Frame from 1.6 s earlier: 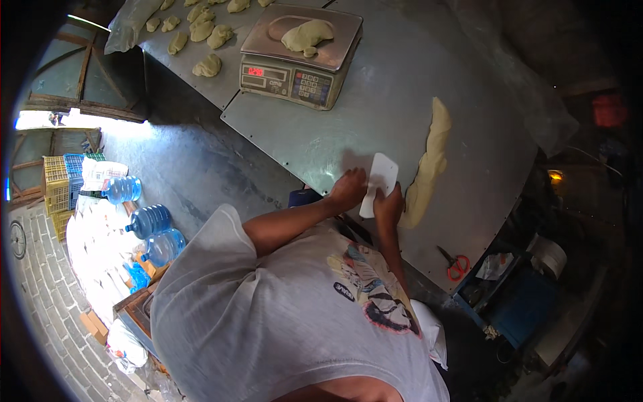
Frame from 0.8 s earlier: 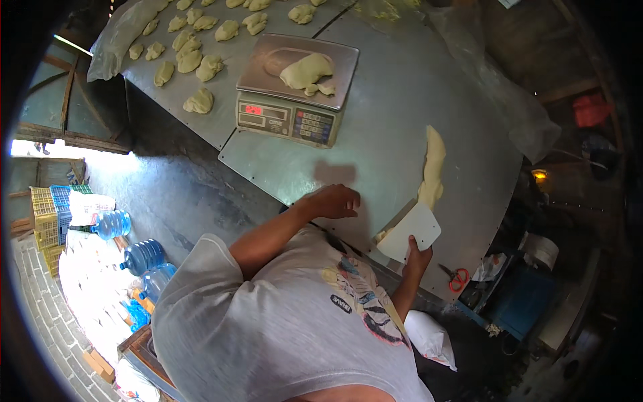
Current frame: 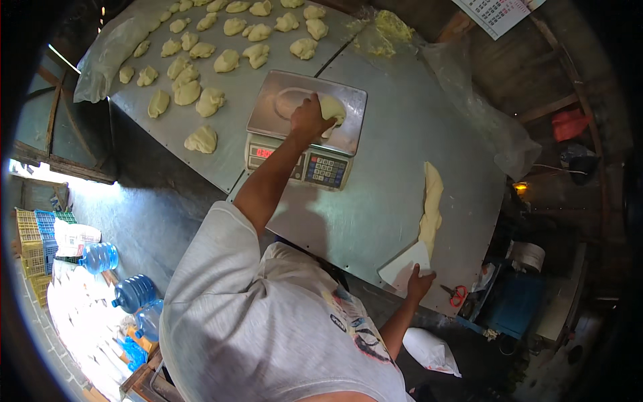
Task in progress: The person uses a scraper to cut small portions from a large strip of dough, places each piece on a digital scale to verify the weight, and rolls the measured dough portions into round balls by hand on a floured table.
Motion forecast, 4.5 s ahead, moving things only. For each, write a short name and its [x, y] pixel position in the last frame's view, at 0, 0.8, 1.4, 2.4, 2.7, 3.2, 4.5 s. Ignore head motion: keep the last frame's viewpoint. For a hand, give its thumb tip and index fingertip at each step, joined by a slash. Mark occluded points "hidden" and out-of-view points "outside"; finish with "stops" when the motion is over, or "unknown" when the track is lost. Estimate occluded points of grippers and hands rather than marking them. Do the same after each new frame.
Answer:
dough portion: [330, 111] [299, 172] hidden hidden hidden hidden hidden
left hand: [337, 124]/[319, 91] [294, 160]/[285, 141] [356, 200]/[354, 173] [359, 246]/[360, 231] [353, 243]/[354, 229] [358, 234]/[359, 221] [358, 238]/[359, 222]
right hand: [418, 262]/[431, 265] [317, 207]/[332, 154] [415, 275]/[425, 267] outside [276, 372]/[273, 371] [270, 357]/[267, 356] unknown

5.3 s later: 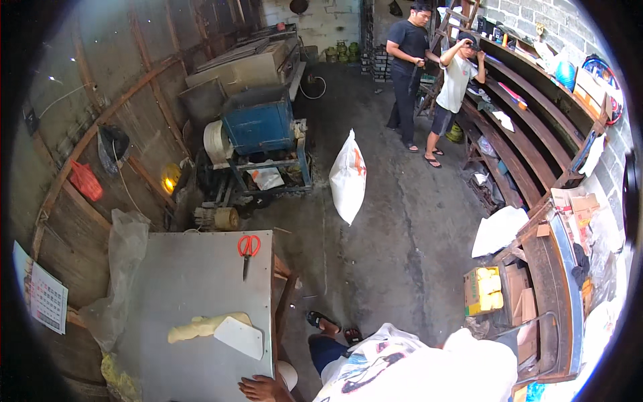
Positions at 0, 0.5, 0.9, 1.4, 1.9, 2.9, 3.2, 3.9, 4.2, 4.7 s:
white plastic dough scraper: [239, 337] [234, 334] [232, 333] [252, 311] [300, 295] [297, 297] [300, 300] [285, 307] [283, 308] [276, 310]
long strip of dough: [204, 327] [204, 327] [204, 327] [220, 322] [233, 316] [211, 323] [208, 328] [207, 326] [208, 327] [204, 322]
left hand: [249, 373]/[238, 377] [247, 341]/[221, 344] [245, 341]/[241, 350] [241, 329]/[227, 332] [236, 320]/[222, 320] [228, 344]/[206, 347] [226, 345]/[202, 351] [237, 349]/[215, 354] [238, 347]/[211, 348] [228, 348]/[216, 347]
right hand: [425, 348]/[426, 351] [365, 296]/[368, 298] [249, 333]/[254, 329] [266, 306]/[265, 305] [317, 292]/[310, 290] [314, 293]/[307, 291] [317, 296]/[310, 295] [303, 301]/[296, 298] [300, 302]/[294, 299] [289, 308]/[287, 301]

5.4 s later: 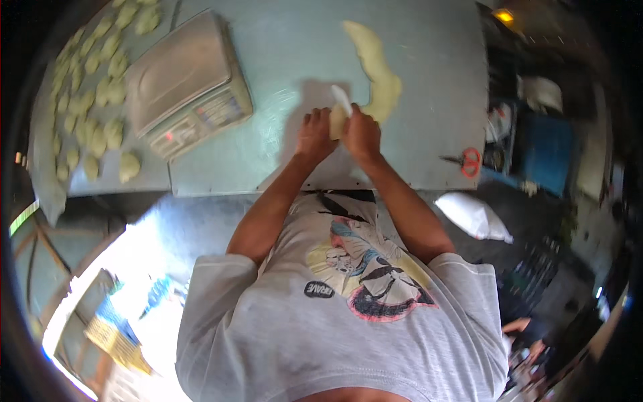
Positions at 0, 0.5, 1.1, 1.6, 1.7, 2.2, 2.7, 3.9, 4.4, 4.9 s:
white plastic dough scraper: [343, 102] [400, 128] [348, 115] [411, 129] [397, 122] [359, 113] [402, 120] [395, 132] [386, 126] [407, 123]
long strip of dough: [383, 80] [385, 77] [385, 77] [385, 77] [382, 70] [384, 68] [382, 69] [374, 71] stops
dough portion: [336, 123] [188, 66] [188, 66] [188, 66] [188, 66] [188, 66] [188, 66] [197, 57] [50, 100] hidden
left hand: [337, 130]/[331, 108] [264, 48]/[237, 31] [288, 83]/[268, 73] [353, 109]/[353, 93] [364, 124]/[363, 111] [273, 79]/[247, 78] [360, 129]/[347, 111] [209, 51]/[179, 44] [40, 116]/[39, 106] [186, 28]/[163, 28]
right hand: [349, 118]/[352, 111] [404, 123]/[410, 111] [349, 109]/[354, 96] [416, 126]/[419, 114] [402, 120]/[408, 107] [361, 108]/[363, 93] [405, 117]/[408, 103] [399, 128]/[402, 114] [391, 122]/[396, 109] [414, 120]/[420, 110]

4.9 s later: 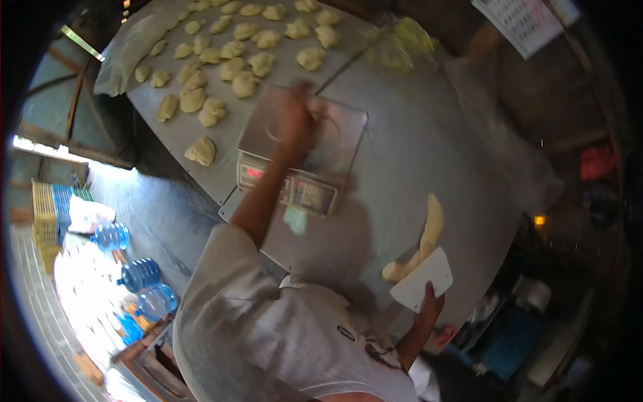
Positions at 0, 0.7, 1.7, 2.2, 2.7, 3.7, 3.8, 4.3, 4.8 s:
white plastic dough scraper: [422, 280] [432, 316] [383, 250] [388, 251] [383, 265] [389, 259] [409, 271] [378, 245] [393, 269]
long strip of dough: [427, 244] [432, 239] [418, 223] [416, 222] [417, 230] [417, 230] [417, 230] [414, 228] [414, 225]
dough portion: hidden hidden [328, 164] [297, 142] stops
left hand: [327, 103]/[310, 84] [415, 253]/[418, 238] [332, 166]/[317, 143] [367, 249]/[368, 236] [353, 177]/[333, 155] [331, 155]/[319, 131] [330, 152]/[318, 131] [361, 240]/[360, 234] [346, 180]/[329, 164]
right hand: [429, 281]/[436, 274] [439, 318]/[440, 312] [387, 250]/[396, 239] [388, 254]/[397, 245] [386, 264]/[394, 252] [391, 257]/[398, 246] [413, 270]/[421, 258] [378, 246]/[386, 236] [398, 266]/[404, 256]

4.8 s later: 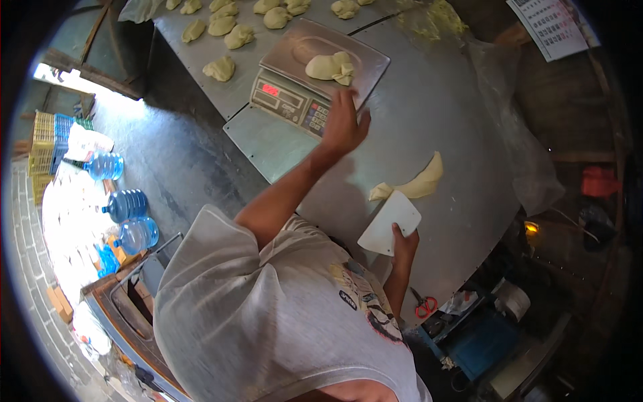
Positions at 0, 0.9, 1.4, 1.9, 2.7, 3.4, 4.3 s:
white plastic dough scraper: [389, 224] [396, 206] [388, 187] [381, 211] [392, 195] [397, 218] [406, 213]
dough portion: [330, 67] [330, 67] [330, 67] [330, 67] [330, 67] [330, 67] [304, 14]
left hand: [367, 109]/[355, 90] [366, 187]/[365, 185] [362, 186]/[361, 184] [347, 63]/[334, 44] [369, 191]/[370, 186] [378, 186]/[387, 171] outside
right hand: [394, 222]/[402, 214] [400, 206]/[409, 199] [389, 187]/[400, 183] [385, 209]/[394, 201] [393, 194]/[406, 190] [400, 214]/[410, 209] [412, 211]/[422, 206]

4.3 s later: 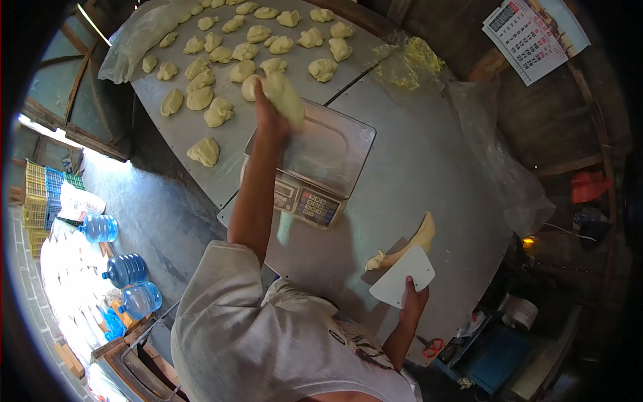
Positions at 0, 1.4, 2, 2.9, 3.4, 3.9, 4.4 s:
white plastic dough scraper: [403, 277] [415, 304] [384, 273] [360, 272] [393, 312] [352, 269] [366, 285]
long strip of dough: [415, 242] [374, 291] [362, 291] [362, 291] [362, 291] [338, 271] hidden
dough portion: hidden hidden [341, 195] [318, 152] stops
left hand: [270, 74]/[273, 70] [356, 290]/[373, 274] [342, 199]/[330, 168] [345, 247]/[340, 237] [341, 159]/[343, 149] [336, 270]/[339, 261] [330, 162]/[321, 147]
right hand: [409, 276]/[418, 268] [417, 305]/[425, 299] [387, 273]/[399, 265] [365, 271]/[373, 264] [399, 311]/[408, 304] [352, 274]/[363, 269] [371, 284]/[379, 279]

